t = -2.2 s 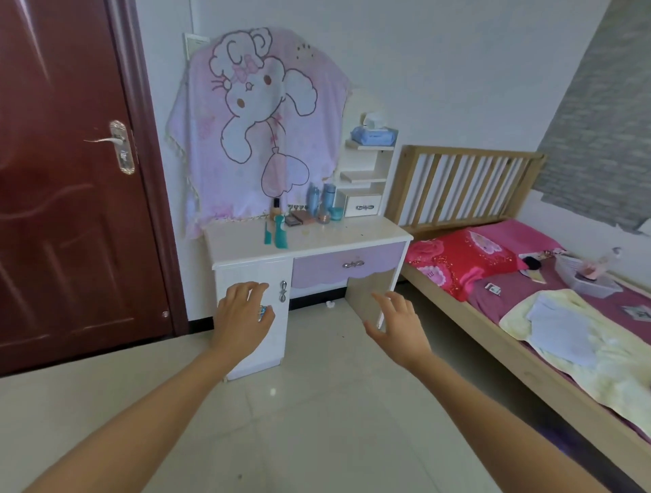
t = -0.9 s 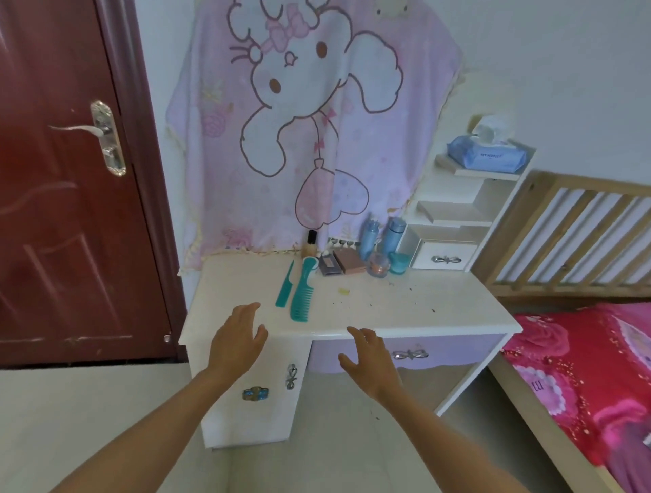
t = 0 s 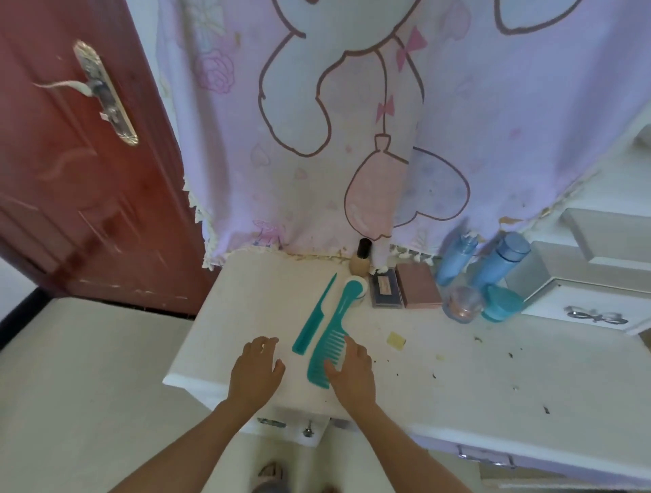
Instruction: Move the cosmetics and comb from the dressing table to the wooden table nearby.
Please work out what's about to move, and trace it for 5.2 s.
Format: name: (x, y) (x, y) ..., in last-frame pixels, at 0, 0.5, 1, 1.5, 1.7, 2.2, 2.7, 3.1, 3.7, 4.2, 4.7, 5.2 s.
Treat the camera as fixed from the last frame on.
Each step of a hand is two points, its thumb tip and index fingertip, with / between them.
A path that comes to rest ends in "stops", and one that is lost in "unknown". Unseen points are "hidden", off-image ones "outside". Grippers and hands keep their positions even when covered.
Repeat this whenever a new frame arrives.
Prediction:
teal rat-tail comb: (315, 317) (315, 317) (315, 317) (319, 311) (318, 316) (279, 309) (161, 332) (75, 438) outside hidden hidden hidden
teal wide-tooth comb: (334, 334) (332, 328) (342, 329) (358, 331) (356, 330) (325, 333) (233, 330) (190, 382) outside hidden hidden hidden
left hand: (279, 354)/(274, 332) (275, 348)/(274, 327) (285, 340)/(282, 323) (312, 331)/(310, 313) (308, 335)/(303, 311) (277, 334)/(270, 319) (170, 361)/(153, 341) (104, 468)/(71, 455) outside unknown
right hand: (327, 359)/(344, 334) (309, 336)/(345, 314) (329, 345)/(354, 315) (346, 352)/(368, 320) (344, 353)/(366, 321) (320, 349)/(329, 320) (237, 346)/(237, 320) (206, 394)/(191, 370) outside unknown

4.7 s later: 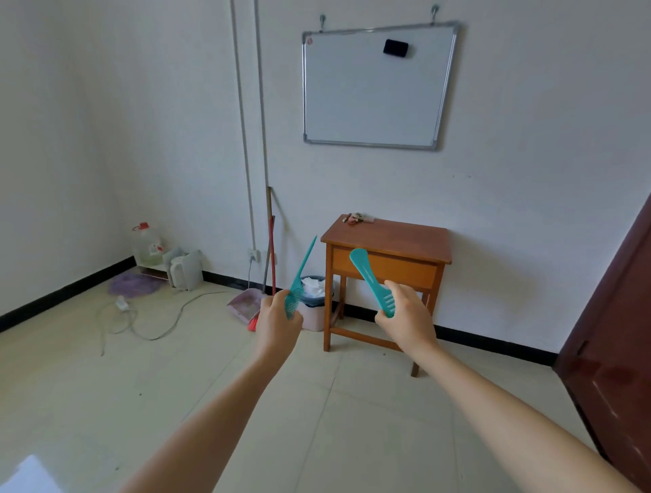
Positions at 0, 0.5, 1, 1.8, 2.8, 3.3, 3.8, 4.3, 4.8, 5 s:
teal rat-tail comb: (297, 283) (290, 235) (294, 219) (354, 219) (357, 224) stops
teal wide-tooth comb: (378, 290) (347, 228) (334, 209) (376, 212) (376, 207) (363, 211) stops
left hand: (296, 308)/(287, 287) (290, 254)/(282, 241) (293, 233)/(289, 224) (351, 228)/(350, 222) (362, 229)/(356, 230) (350, 231)/(348, 229) (350, 232)/(348, 231) (351, 232)/(348, 231) (379, 226)/(382, 225) (385, 232)/(393, 231)
right hand: (375, 308)/(384, 276) (346, 251)/(349, 230) (336, 231)/(341, 213) (378, 230)/(387, 220) (377, 225)/(385, 219) (362, 228)/(369, 223) (361, 228)/(368, 225) (373, 229)/(378, 227) (401, 238)/(412, 237) (396, 243)/(409, 243)

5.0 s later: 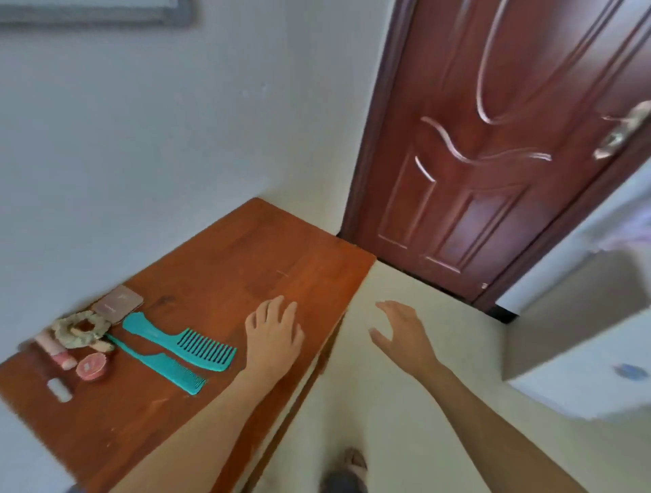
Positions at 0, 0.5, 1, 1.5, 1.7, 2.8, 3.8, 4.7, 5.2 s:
left hand: (296, 319)/(292, 296) (531, 439)/(538, 400) outside outside outside outside outside outside outside
right hand: (369, 325)/(376, 299) outside outside unknown

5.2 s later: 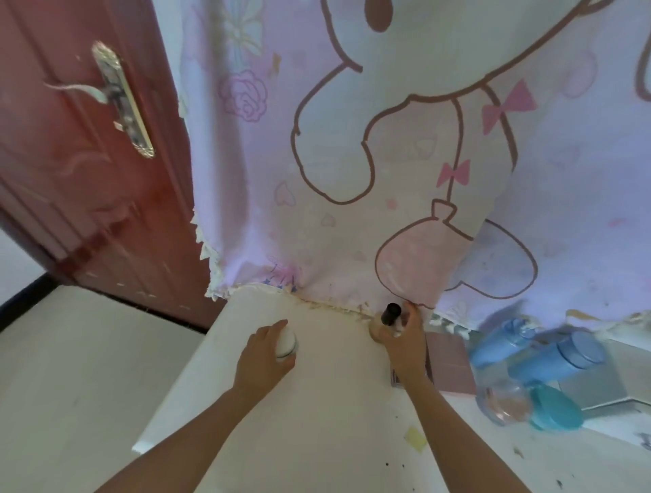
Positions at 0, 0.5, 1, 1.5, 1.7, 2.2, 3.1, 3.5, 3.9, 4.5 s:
small white cream jar: (284, 344) (260, 346) (236, 360) outside outside hidden hidden hidden hidden hidden
foundation bottle with black cap: (386, 322) (369, 329) (310, 336) (194, 446) outside outside hidden hidden hidden hidden
left hand: (293, 352)/(282, 318) (272, 351)/(257, 321) (250, 365)/(233, 330) outside outside unknown
right hand: (376, 327)/(401, 303) (358, 331)/(367, 320) (298, 343)/(302, 327) (181, 462)/(182, 443) outside outside unknown

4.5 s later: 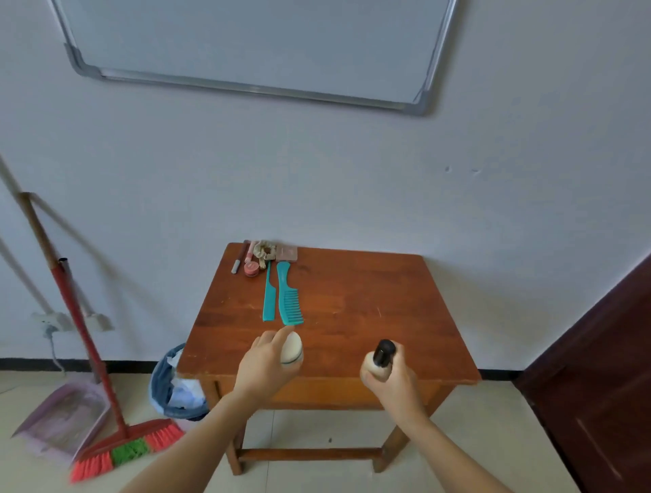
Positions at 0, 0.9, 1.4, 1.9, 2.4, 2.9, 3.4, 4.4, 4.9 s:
small white cream jar: (291, 349) (321, 259) (313, 251) (306, 250) (306, 250) (306, 250) (306, 250) hidden hidden
foundation bottle with black cap: (379, 361) (367, 281) (366, 269) (347, 256) (323, 238) (322, 239) (322, 239) hidden hidden
left hand: (303, 355)/(291, 321) (325, 260)/(318, 243) (317, 254)/(309, 239) (308, 256)/(293, 240) (275, 296)/(261, 284) (274, 295)/(261, 285) (286, 278)/(278, 269) outside unknown
right hand: (368, 365)/(378, 355) (354, 288)/(369, 278) (355, 278)/(367, 267) (337, 262)/(347, 252) (318, 248)/(322, 235) (323, 256)/(329, 240) (350, 280)/(356, 263) outside unknown

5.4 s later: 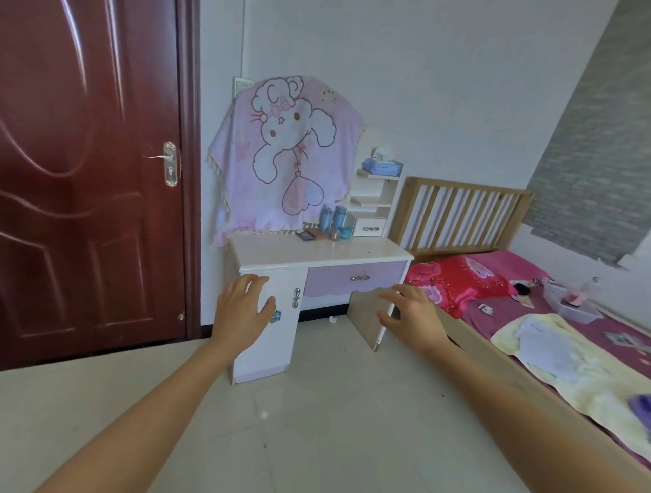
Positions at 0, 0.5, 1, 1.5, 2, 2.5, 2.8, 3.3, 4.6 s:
left hand: (269, 296)/(264, 277) (288, 278)/(286, 266) (326, 245)/(321, 236) (320, 249)/(315, 244) (309, 239)/(305, 236) (300, 244)/(294, 243) (299, 252)/(294, 250) (304, 246)/(299, 253) (310, 241)/(298, 236)
right hand: (379, 311)/(379, 292) (358, 291)/(361, 281) (381, 255)/(380, 246) (366, 255)/(365, 250) (345, 237)/(345, 234) (330, 236)/(329, 235) (321, 236)/(319, 236) (312, 236)/(315, 233) (325, 233)/(328, 225)

